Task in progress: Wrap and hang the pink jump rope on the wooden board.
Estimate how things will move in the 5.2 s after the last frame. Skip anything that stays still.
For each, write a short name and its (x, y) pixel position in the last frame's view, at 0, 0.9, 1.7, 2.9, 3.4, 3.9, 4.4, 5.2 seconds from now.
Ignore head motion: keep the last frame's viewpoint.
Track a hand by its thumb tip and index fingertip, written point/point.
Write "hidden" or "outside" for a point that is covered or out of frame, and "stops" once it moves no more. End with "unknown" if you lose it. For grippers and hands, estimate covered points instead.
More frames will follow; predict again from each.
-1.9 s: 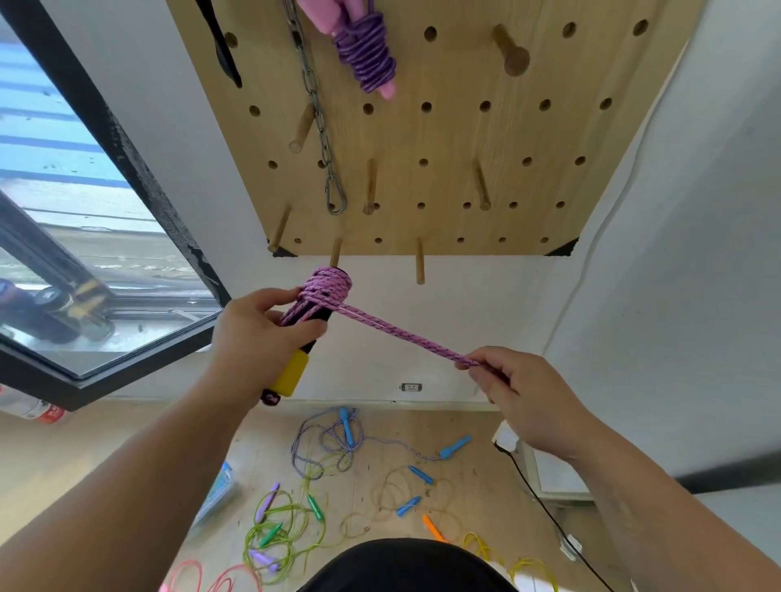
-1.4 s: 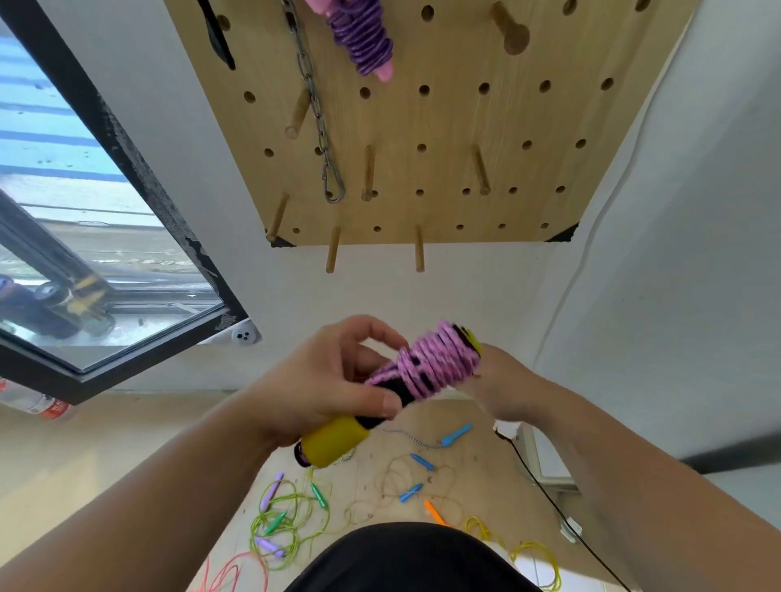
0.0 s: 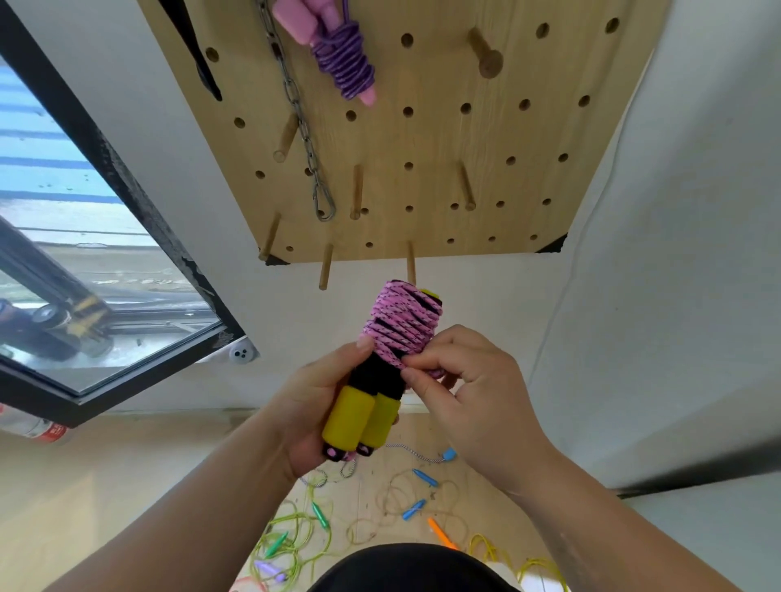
pink jump rope with yellow and black handles: (383, 366) (369, 378) (375, 385) (363, 372) (364, 387) (379, 371) (388, 370) (381, 367)
left hand: (385, 344)/(406, 360) (354, 351)/(380, 359) (372, 358)/(390, 366) (359, 340)/(375, 357) (373, 351)/(382, 368) (378, 338)/(400, 359) (385, 347)/(400, 355) (384, 323)/(406, 349)
right hand: (406, 371)/(397, 364) (404, 367)/(393, 355) (390, 370)/(382, 361) (379, 359)/(372, 356) (373, 374)/(380, 370) (396, 358)/(393, 346) (412, 345)/(399, 342) (387, 352)/(390, 349)

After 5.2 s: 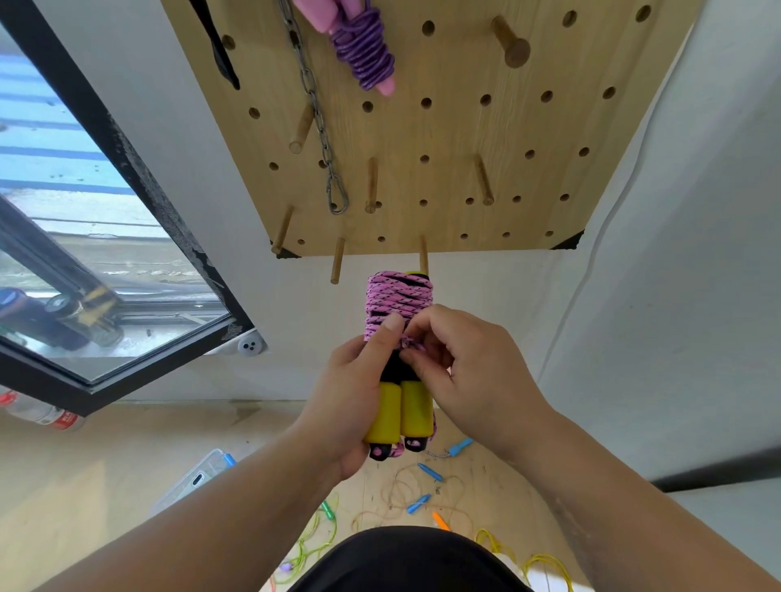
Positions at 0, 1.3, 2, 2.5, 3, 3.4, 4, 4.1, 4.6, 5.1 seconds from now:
pink jump rope with yellow and black handles: (398, 363) (400, 371) (406, 370) (413, 396) (362, 387) (297, 369) (408, 290) (440, 263) (494, 178) (506, 160)
left hand: (402, 318)/(423, 344) (406, 346)/(424, 351) (407, 351)/(423, 350) (427, 357)/(432, 377) (385, 347)/(370, 380) (315, 323)/(324, 334) (417, 245)/(433, 231) (447, 215)/(460, 208) (506, 129)/(500, 137) (508, 97)/(506, 104)
right hand: (404, 347)/(407, 344) (416, 349)/(415, 355) (421, 347)/(408, 343) (449, 339)/(466, 346) (400, 336)/(377, 312) (342, 324)/(327, 320) (422, 228)/(417, 237) (457, 201)/(453, 206) (531, 112)/(532, 112) (539, 83)/(540, 89)

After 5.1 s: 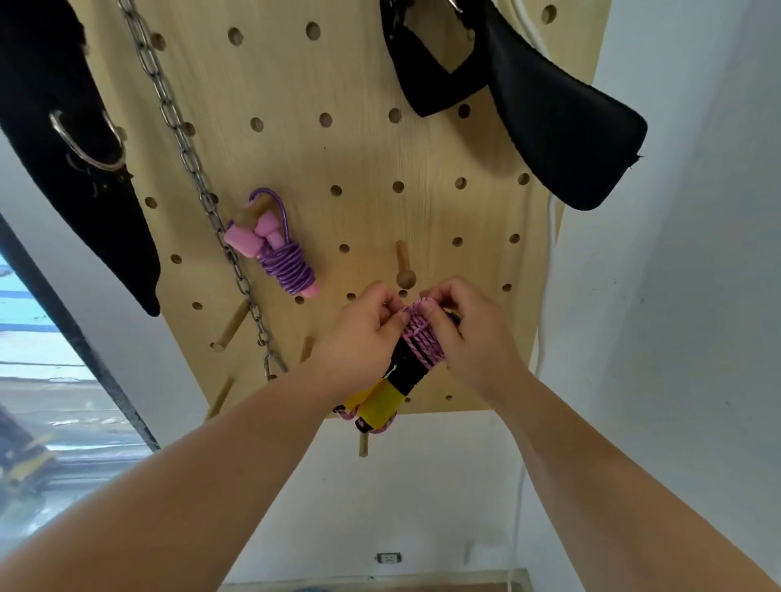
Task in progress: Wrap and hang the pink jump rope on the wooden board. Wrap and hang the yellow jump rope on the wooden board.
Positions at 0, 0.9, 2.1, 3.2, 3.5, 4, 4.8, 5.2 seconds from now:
pink jump rope with yellow and black handles: (405, 364) (388, 334) (392, 314) hidden hidden hidden hidden hidden
left hand: (404, 309)/(402, 317) (379, 275)/(382, 279) (376, 292)/(368, 284) outside outside outside outside outside
right hand: (425, 302)/(427, 306) (422, 266)/(411, 267) (409, 303)/(429, 283) outside outside outside outside outside

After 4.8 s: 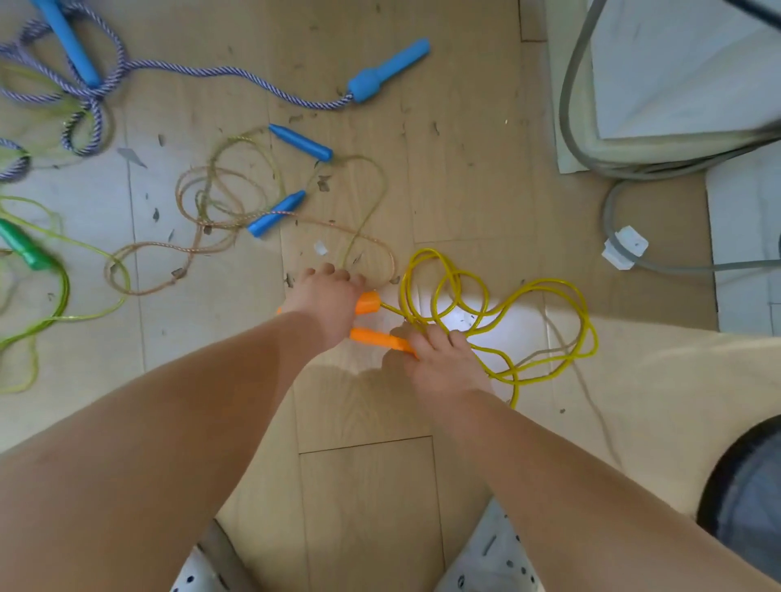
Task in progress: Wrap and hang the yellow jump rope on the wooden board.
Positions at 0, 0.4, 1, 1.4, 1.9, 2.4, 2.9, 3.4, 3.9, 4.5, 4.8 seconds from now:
yellow jump rope with orange handles: (378, 323) (352, 356) hidden hidden hidden hidden hidden hidden hidden hidden hidden
left hand: (344, 304)/(351, 289) (362, 343)/(360, 336) unknown
right hand: (427, 364)/(396, 340) (395, 392)/(375, 397) unknown

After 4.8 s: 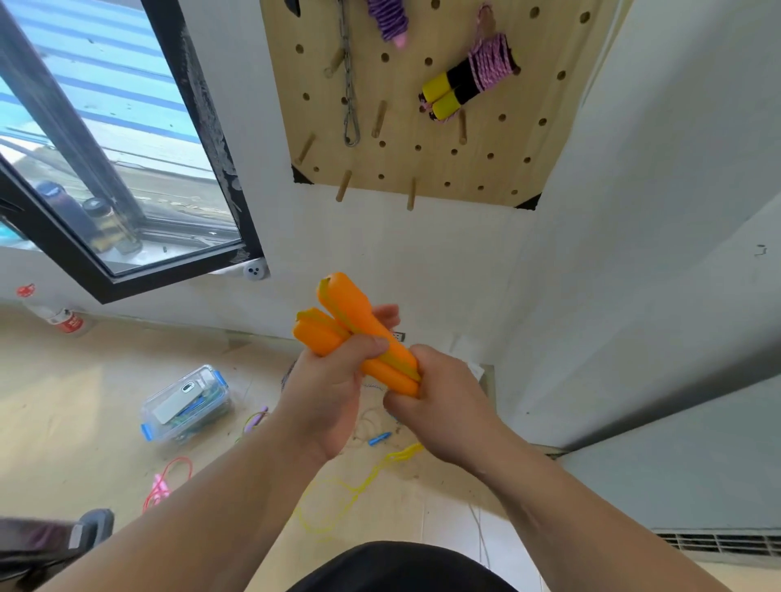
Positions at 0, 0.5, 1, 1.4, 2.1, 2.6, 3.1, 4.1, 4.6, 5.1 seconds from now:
yellow jump rope with orange handles: (361, 338) (390, 358) (431, 386) (448, 399) (423, 396) (408, 394) (430, 442) (413, 388) (422, 378) (411, 444)
left hand: (391, 342)/(393, 313) (399, 344)/(392, 342) (420, 408)/(430, 371) (434, 415)/(433, 396) (433, 416)/(433, 381) (401, 416)/(403, 396) (427, 482)/(447, 461) (417, 412)/(413, 394) (448, 409)/(449, 382) (405, 469)/(403, 444)
right hand: (391, 391)/(406, 387) (430, 381)/(440, 369) (461, 385)/(459, 383) (472, 386)/(471, 377) (465, 374)/(453, 377) (467, 389)/(478, 399) (474, 406)/(474, 415) (516, 378)/(480, 349) (466, 374)/(458, 386) (444, 379)/(461, 385)

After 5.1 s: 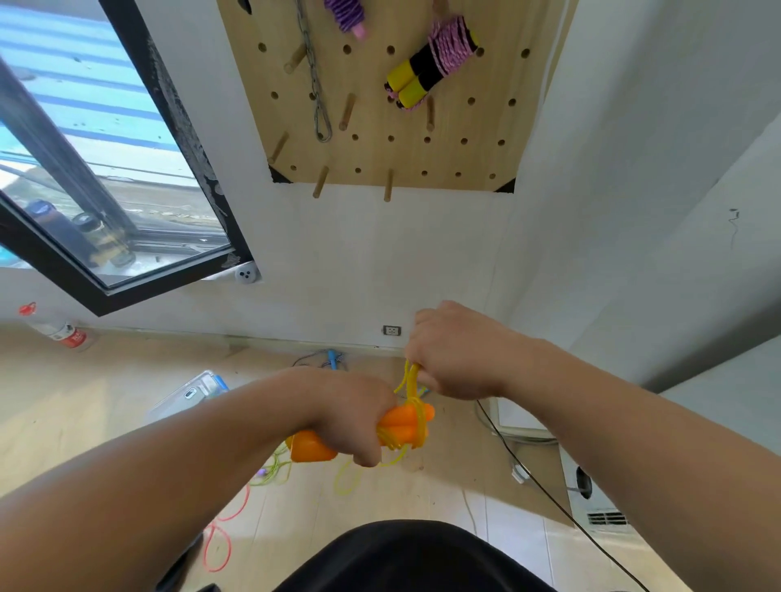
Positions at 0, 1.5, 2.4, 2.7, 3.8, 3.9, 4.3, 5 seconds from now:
yellow jump rope with orange handles: (381, 430) (408, 371) (442, 352) (428, 359) (427, 394) (427, 410) (397, 382) (396, 321)
left hand: (374, 454)/(373, 430) (429, 402)/(428, 374) (458, 347)/(449, 333) (434, 355)/(429, 349) (432, 417)/(429, 386) (422, 434)/(426, 404) (390, 402)/(384, 372) (404, 324)/(395, 317)
right hand: (413, 364)/(430, 368) (439, 316)/(426, 311) (473, 299)/(454, 281) (463, 331)/(442, 319) (466, 381)/(455, 388) (468, 382)/(468, 391) (424, 350)/(441, 359) (457, 336)/(450, 327)

